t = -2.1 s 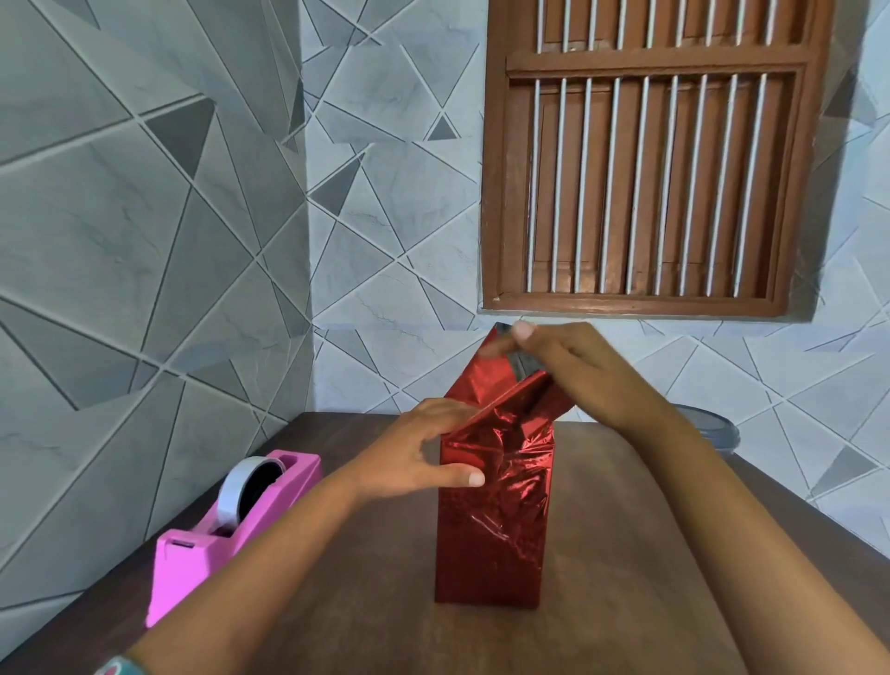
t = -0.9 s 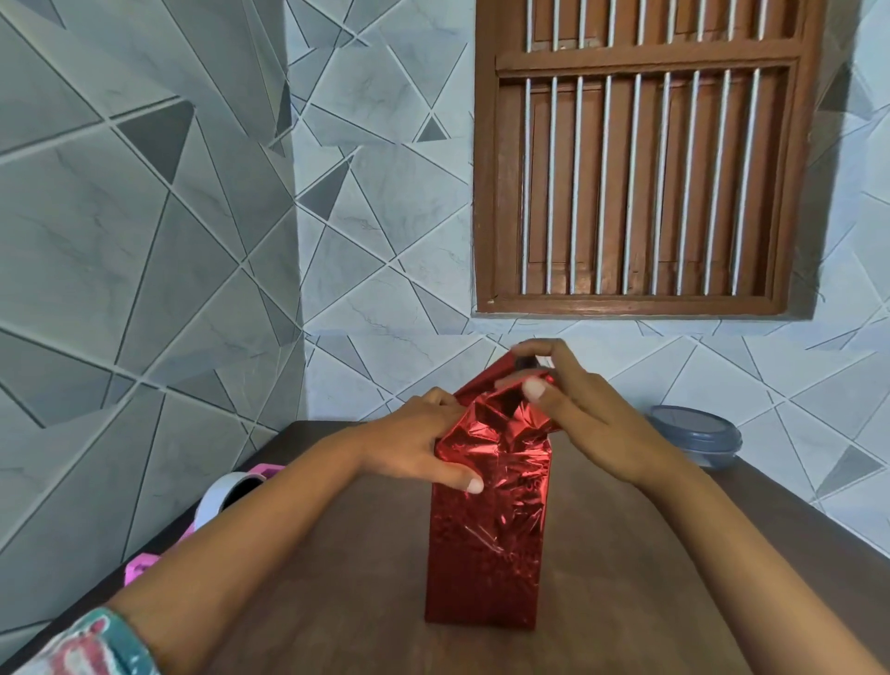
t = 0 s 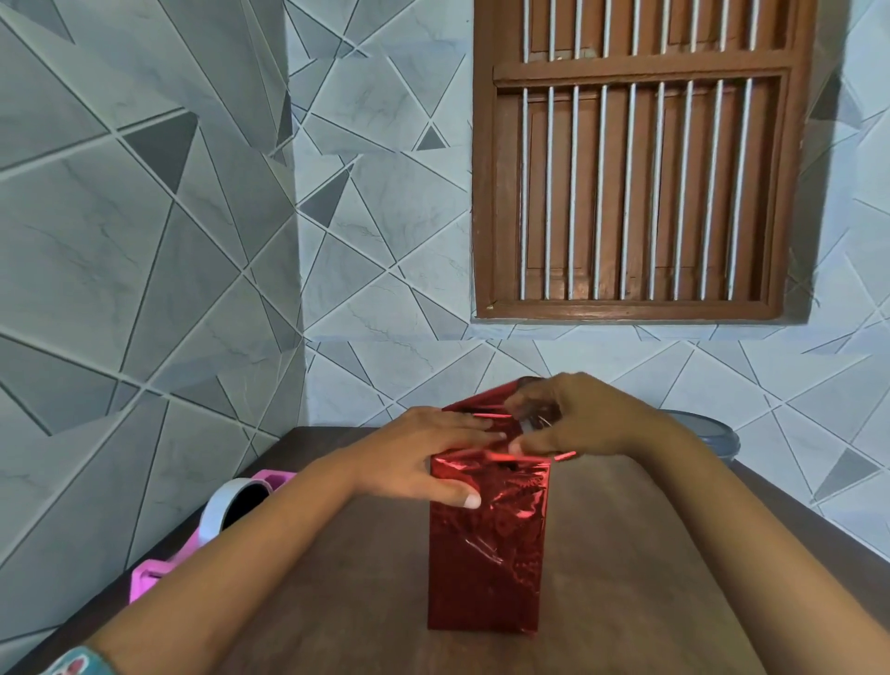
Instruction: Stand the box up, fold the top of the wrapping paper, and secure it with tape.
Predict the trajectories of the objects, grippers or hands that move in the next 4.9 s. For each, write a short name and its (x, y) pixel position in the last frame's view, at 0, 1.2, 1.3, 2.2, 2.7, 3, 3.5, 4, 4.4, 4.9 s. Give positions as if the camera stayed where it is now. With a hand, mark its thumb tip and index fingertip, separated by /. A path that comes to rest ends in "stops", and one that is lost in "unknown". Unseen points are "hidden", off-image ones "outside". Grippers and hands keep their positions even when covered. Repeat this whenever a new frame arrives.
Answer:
pink tape dispenser: (216, 526) (216, 526) (216, 526) (227, 569) (229, 567) (235, 555) (242, 546) (276, 546) stops
piece of clear tape: hidden hidden hidden hidden hidden hidden (173, 575) (147, 514) (471, 399) (517, 411)
left hand: (483, 500)/(503, 432) (481, 495)/(504, 430) (478, 492)/(503, 423) (184, 542)/(162, 575) (191, 563)/(183, 578) (178, 534)/(177, 542) (179, 594)/(186, 589) (144, 509)/(149, 521) (475, 390)/(485, 394) (523, 415)/(530, 395)
right hand: (509, 445)/(497, 413) (538, 446)/(504, 434) (532, 456)/(503, 434) (543, 447)/(515, 434) (535, 449)/(515, 442) (536, 447)/(516, 442) (536, 446)/(509, 433) (537, 440)/(512, 430) (543, 457)/(516, 437) (543, 464)/(520, 438)

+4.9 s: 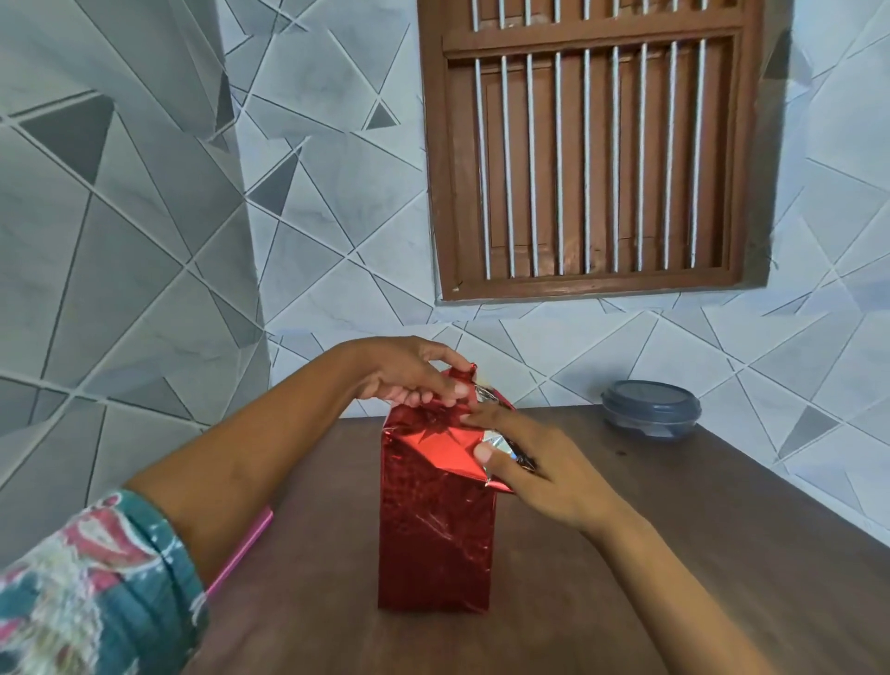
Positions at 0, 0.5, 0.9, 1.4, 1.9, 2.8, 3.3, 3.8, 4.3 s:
left hand: (465, 395)/(475, 375) (471, 408)/(475, 386) (473, 412)/(479, 394) (473, 411)/(474, 390) (492, 411)/(475, 372) (459, 406)/(444, 369) (445, 394)/(462, 395) (421, 377)/(472, 382) (429, 367)/(449, 382)
right hand: (478, 444)/(459, 418) (473, 447)/(453, 419) (486, 446)/(462, 417) (485, 445)/(463, 416) (510, 432)/(501, 397) (467, 413)/(464, 398) (474, 447)/(482, 374) (483, 434)/(488, 368) (480, 437)/(486, 360)

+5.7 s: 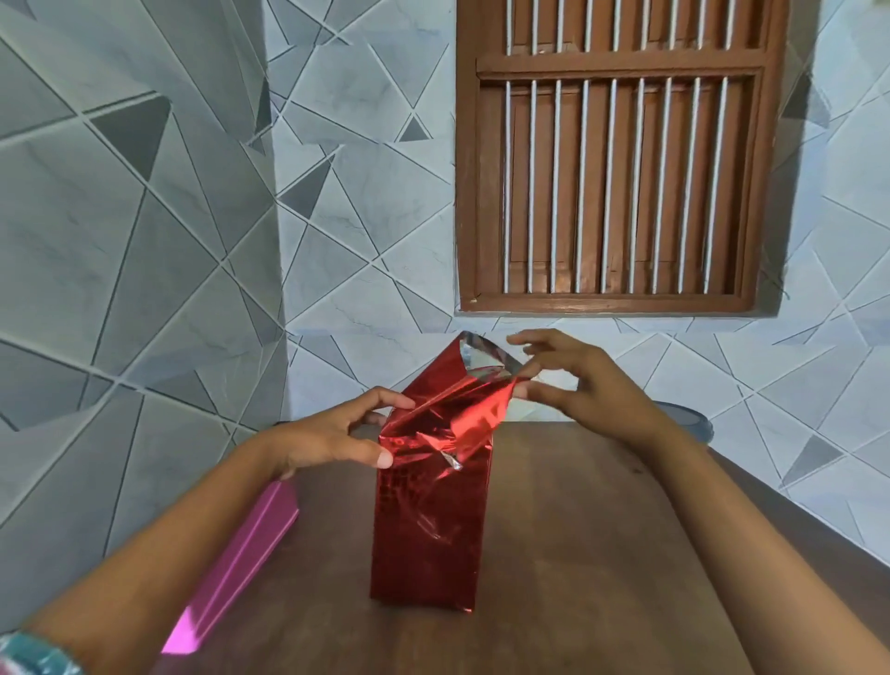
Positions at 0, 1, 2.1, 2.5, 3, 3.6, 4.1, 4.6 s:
box wrapped in red foil paper: (435, 494) (461, 495) (478, 495) (472, 494) (475, 494) (472, 501) (473, 502) (477, 507)
left hand: (395, 467)/(419, 410) (409, 478)/(428, 424) (454, 372)/(446, 354) (484, 331)/(486, 327) (421, 345)/(431, 354) (454, 466)/(463, 411) (454, 471)/(453, 413) (491, 361)/(476, 386)
right hand: (511, 387)/(507, 383) (552, 311)/(542, 314) (470, 460)/(504, 373) (462, 451)/(492, 377) (474, 440)/(504, 373) (496, 446)/(497, 398) (492, 460)/(480, 418) (499, 459)/(488, 437)

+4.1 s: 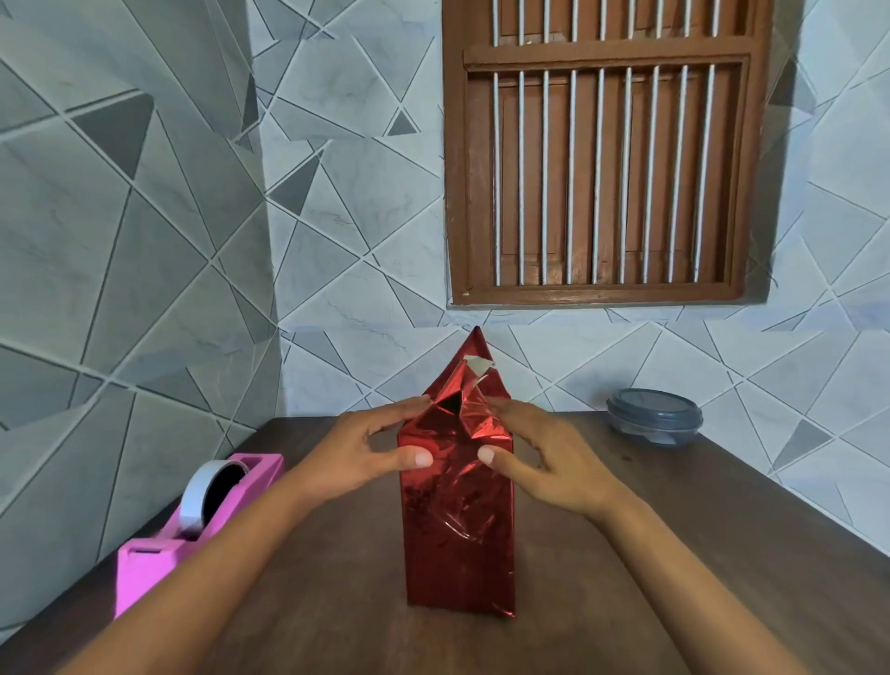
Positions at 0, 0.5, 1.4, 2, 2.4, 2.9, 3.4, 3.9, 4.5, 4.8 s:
left hand: (438, 459)/(438, 404) (470, 350)/(459, 375) (519, 381)/(497, 353) (511, 312)/(483, 318) (504, 335)/(498, 348) (488, 363)/(473, 330) (442, 341)/(448, 320) (439, 302)/(449, 314) (420, 410)/(439, 397) (415, 413)/(434, 401)
right hand: (475, 448)/(465, 408) (483, 446)/(473, 426) (487, 445)/(483, 423) (488, 444)/(486, 388) (491, 444)/(489, 386) (484, 439)/(477, 387) (480, 438)/(468, 408) (488, 445)/(474, 417) (468, 448)/(472, 390) (467, 449)/(463, 427)

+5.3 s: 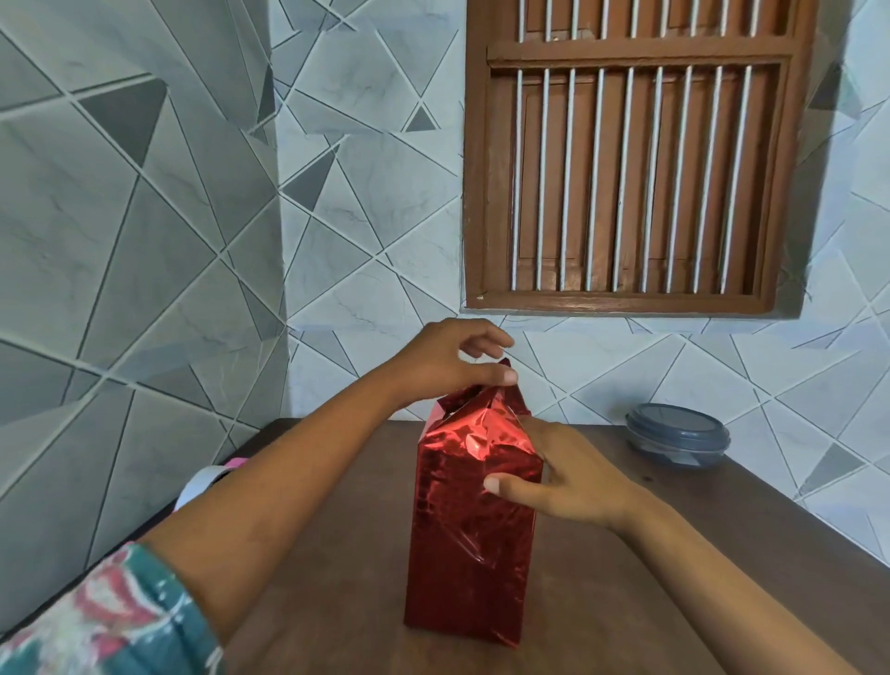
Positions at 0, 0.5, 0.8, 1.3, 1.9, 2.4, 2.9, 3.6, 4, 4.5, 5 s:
left hand: (517, 376)/(515, 351) (443, 307)/(454, 331) (510, 388)/(482, 418) (480, 364)/(474, 363) (501, 396)/(481, 401) (479, 423)/(491, 385) (455, 342)/(474, 347) (507, 367)/(519, 350) (490, 418)/(506, 379) (451, 384)/(460, 363) (452, 497)/(447, 385)
right hand: (484, 476)/(489, 448) (487, 476)/(482, 441) (481, 479)/(472, 434) (492, 476)/(481, 433) (486, 476)/(474, 424) (488, 473)/(475, 418) (486, 474)/(474, 432) (489, 477)/(482, 440) (485, 475)/(477, 438) (489, 475)/(475, 428) (466, 469)/(450, 419)

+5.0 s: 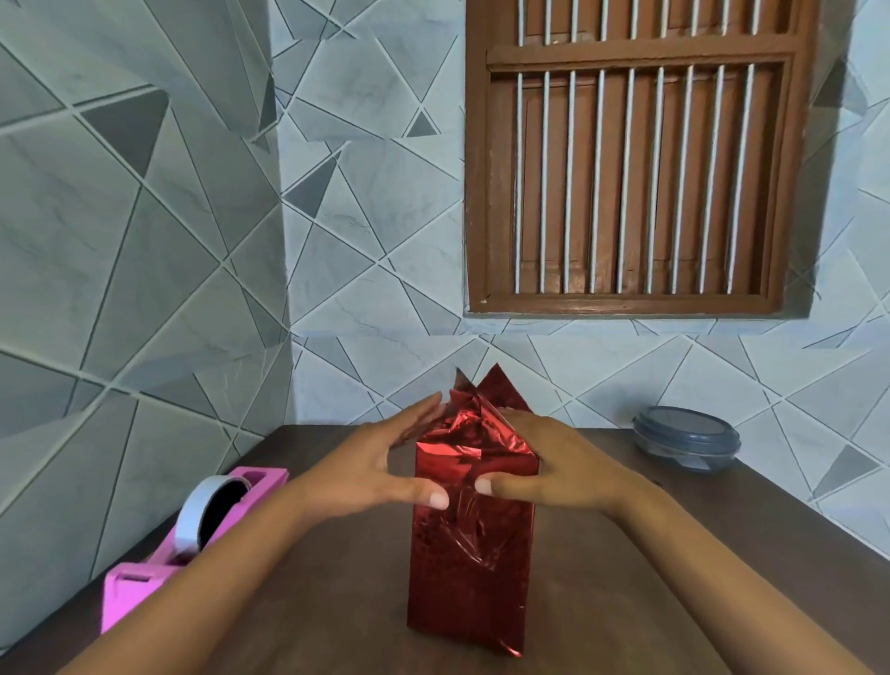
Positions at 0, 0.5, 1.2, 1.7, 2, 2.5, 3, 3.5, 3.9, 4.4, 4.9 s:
pink tape dispenser: (196, 541) (196, 541) (196, 541) (196, 541) (196, 541) (196, 541) (174, 595) (182, 590) (190, 581) (202, 566) (202, 566)
piece of clear tape: hidden hidden hidden hidden hidden hidden hidden hidden (135, 579) (129, 581) (227, 453)
left hand: (457, 506)/(451, 392) (425, 360)/(442, 337) (503, 388)/(473, 392) (414, 407)/(442, 420) (401, 405)/(440, 419) (162, 491)/(155, 514) (165, 554)/(149, 572) (157, 557)/(154, 565) (136, 599)/(142, 593) (128, 590)/(118, 600) (234, 444)/(240, 447)
right hand: (471, 477)/(454, 427) (469, 484)/(448, 427) (475, 489)/(460, 399) (468, 493)/(447, 422) (466, 492)/(441, 429) (458, 496)/(442, 453) (466, 502)/(443, 451) (460, 503)/(451, 461) (458, 499)/(449, 457) (466, 496)/(450, 457) (465, 488)/(451, 451)

